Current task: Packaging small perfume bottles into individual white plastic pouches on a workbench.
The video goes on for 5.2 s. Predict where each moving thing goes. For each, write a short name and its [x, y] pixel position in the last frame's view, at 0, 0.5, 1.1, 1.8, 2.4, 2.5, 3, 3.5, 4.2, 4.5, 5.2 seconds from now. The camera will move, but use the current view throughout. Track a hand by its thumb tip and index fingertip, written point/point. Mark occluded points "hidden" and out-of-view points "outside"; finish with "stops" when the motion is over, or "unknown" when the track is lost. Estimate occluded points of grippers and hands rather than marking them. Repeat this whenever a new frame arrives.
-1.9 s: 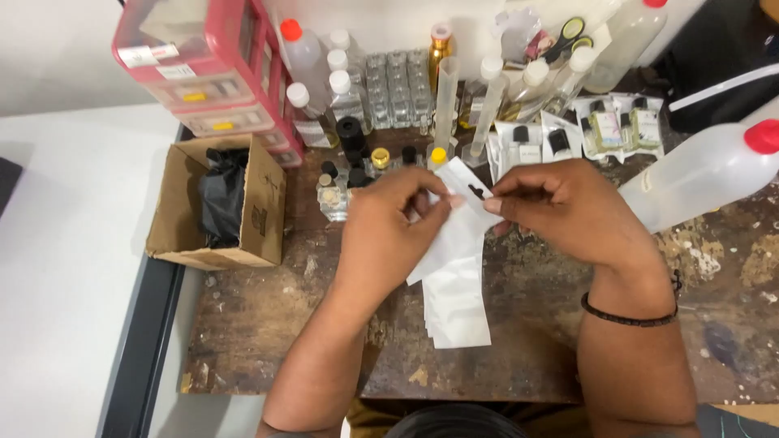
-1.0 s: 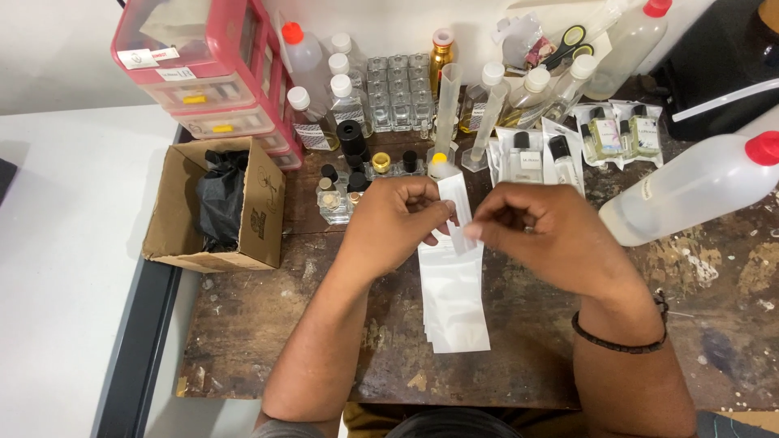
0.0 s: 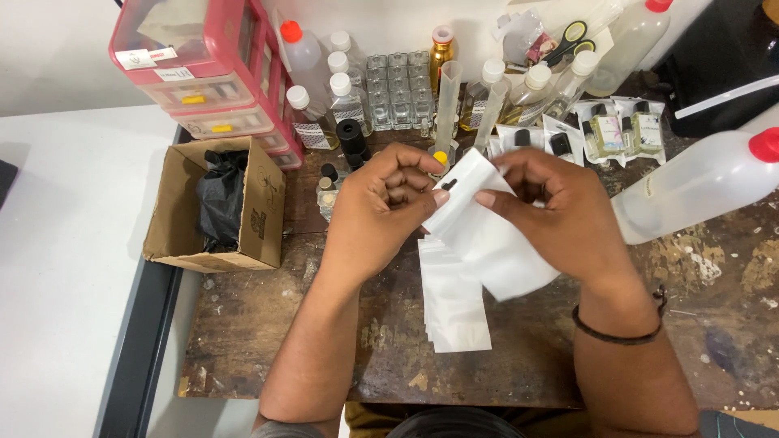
white plastic pouch: [493, 231] [451, 178] [464, 177] [442, 167] [446, 168] [443, 166] [440, 168] [441, 168] [449, 169] [446, 169] [469, 172]
left hand: [443, 195]/[439, 172] [477, 216]/[477, 177] [463, 193]/[458, 188] [473, 201]/[461, 202] [467, 202]/[463, 190] [468, 203]/[464, 193] [469, 205]/[464, 194] [468, 206]/[465, 193] [468, 206]/[465, 192] [468, 208]/[466, 193] [464, 195]/[458, 192]
right hand: [481, 197]/[485, 172] [477, 188]/[465, 180] [482, 201]/[478, 202] [466, 215]/[466, 208] [472, 214]/[480, 210] [468, 218]/[477, 208] [470, 221]/[477, 209] [472, 220]/[478, 208] [476, 215]/[482, 210] [476, 213]/[484, 210] [495, 206]/[490, 204]

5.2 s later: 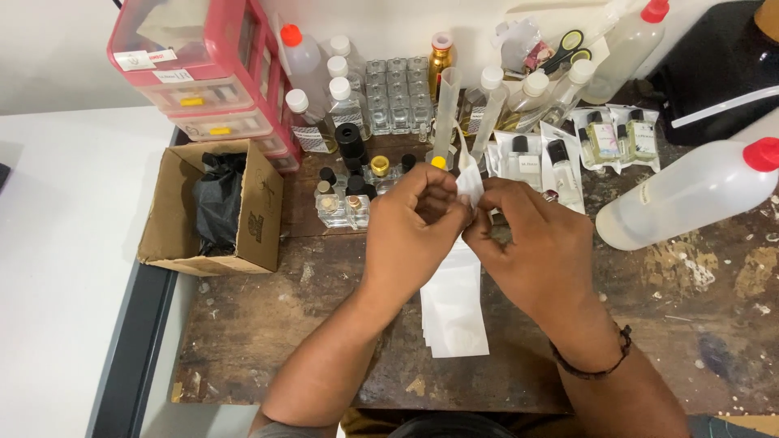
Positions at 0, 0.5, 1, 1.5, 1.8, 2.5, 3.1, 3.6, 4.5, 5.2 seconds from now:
white plastic pouch: [469, 178] [467, 171] [451, 183] [454, 150] [448, 154] [477, 155] [501, 197] [493, 214] [500, 187] [481, 191]
left hand: [463, 201]/[457, 197] [454, 195]/[438, 219] [456, 196]/[432, 219] [452, 201]/[446, 219] [452, 203]/[444, 221] [487, 213]/[493, 220] [483, 253]/[499, 165] [484, 246]/[495, 177] [443, 189]/[429, 131] [427, 166]/[414, 158]
right hand: [494, 212]/[489, 210] [466, 209]/[481, 185] [480, 198]/[476, 180] [475, 194]/[472, 190] [477, 197]/[470, 194] [531, 158]/[534, 153] [528, 190]/[509, 162] [492, 199]/[492, 154] [519, 183]/[533, 145] [508, 194]/[509, 173]

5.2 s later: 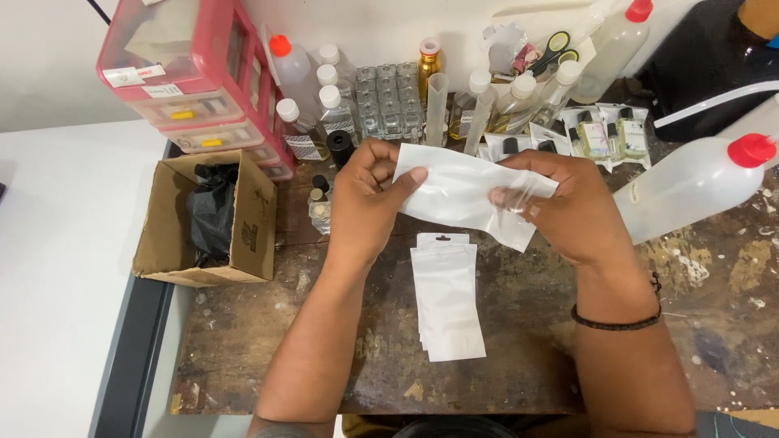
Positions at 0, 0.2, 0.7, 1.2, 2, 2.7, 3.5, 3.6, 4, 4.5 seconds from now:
white plastic pouch: [471, 193] [470, 190] [475, 224] [475, 229] [444, 237] [440, 209] [430, 209] [426, 214] [421, 224] [431, 238]
left hand: [416, 170]/[404, 163] [425, 195]/[410, 106] [462, 244]/[475, 190] [479, 245]/[484, 189] [448, 270]/[458, 215] [444, 250]/[457, 199] [438, 259]/[438, 186] [438, 260]/[438, 183] [445, 274]/[443, 191] [442, 284]/[453, 212]
right hand: [498, 196]/[499, 175] [492, 190]/[495, 161] [491, 218]/[462, 182] [462, 213]/[455, 161] [454, 257]/[438, 255] [465, 201]/[450, 203] [474, 208]/[463, 211] [458, 215]/[442, 215] [440, 240]/[423, 230] [440, 274]/[447, 267]

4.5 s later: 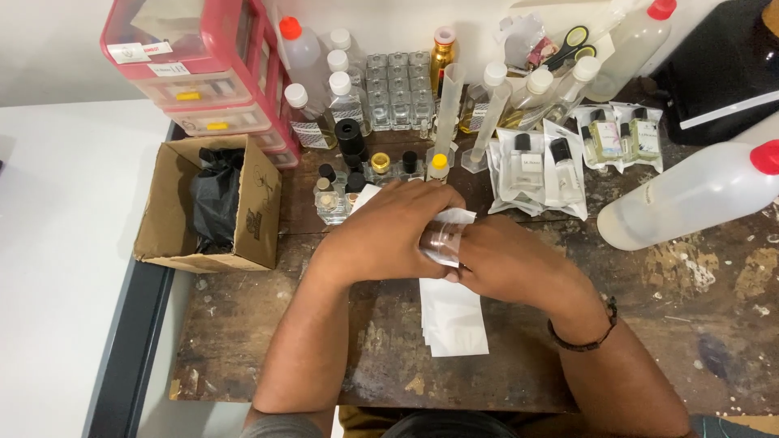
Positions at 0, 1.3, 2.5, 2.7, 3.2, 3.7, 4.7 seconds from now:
white plastic pouch: [438, 234] [397, 255] [404, 284] [409, 279] [423, 280] [421, 279] [395, 286]
square glass perfume bottle: [411, 175] [411, 175] [440, 229] [441, 240] [446, 241] [444, 242] [439, 245]
black perfume bottle cap: [409, 159] [409, 159] [474, 214] [473, 227] [481, 237] [483, 233] [504, 216]
left hand: [449, 280]/[462, 208] [408, 288]/[414, 239] [422, 312]/[436, 255] [427, 302]/[441, 259] [440, 312]/[447, 268] [442, 308]/[448, 268] [383, 300]/[425, 271]
right hand: [446, 270]/[453, 263] [439, 275]/[415, 270] [456, 237]/[472, 200] [468, 236]/[473, 216] [492, 218]/[474, 226] [465, 238]/[471, 226] [511, 223]/[502, 207]

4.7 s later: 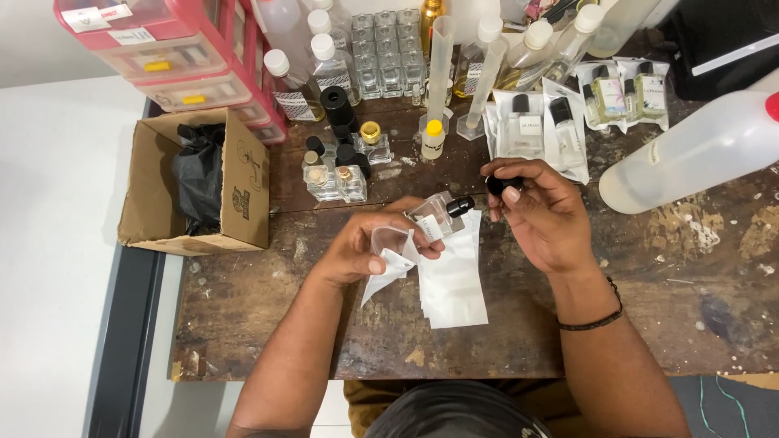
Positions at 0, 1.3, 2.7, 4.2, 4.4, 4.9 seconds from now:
white plastic pouch: [389, 262] [400, 263] [420, 256] [404, 264] [401, 267] [407, 260]
square glass perfume bottle: [433, 218] [443, 230] [433, 211] [442, 214] [442, 216] [451, 204]
black perfume bottle cap: [502, 185] [475, 205] [491, 198] [489, 193] [493, 206] [502, 193]
left hand: [377, 276]/[421, 246] [394, 283]/[434, 256] [444, 282]/[441, 239] [396, 253]/[440, 242] [397, 252]/[439, 242] [410, 262]/[442, 235]
right hand: [509, 191]/[499, 176] [489, 218]/[474, 220] [472, 217]/[475, 194] [474, 215]/[476, 199] [474, 216]/[471, 194] [490, 200]/[483, 189]

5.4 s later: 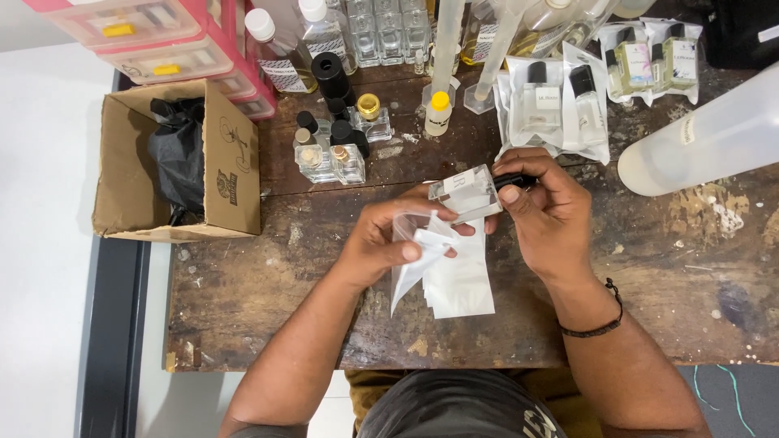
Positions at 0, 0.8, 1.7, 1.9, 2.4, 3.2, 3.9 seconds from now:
white plastic pouch: [417, 258] [405, 210] [388, 227] stops
square glass perfume bottle: [465, 196] [480, 184] [449, 205] [451, 200] [456, 208] [447, 206] [437, 207]
black perfume bottle cap: [526, 183] [541, 170] [510, 190] [516, 186] [520, 192] [512, 201] [520, 194]
left hand: [420, 259]/[448, 217] [437, 214]/[402, 155] [427, 208]/[438, 213] [450, 224]/[443, 186] [439, 220]/[441, 200] [444, 222]/[445, 195] [447, 221]/[438, 188]
right hand: [506, 184]/[501, 175] [529, 169]/[518, 162] [495, 199]/[487, 186] [499, 193]/[489, 178] [498, 201]/[493, 183] [486, 206]/[486, 188] [531, 168]/[507, 176]

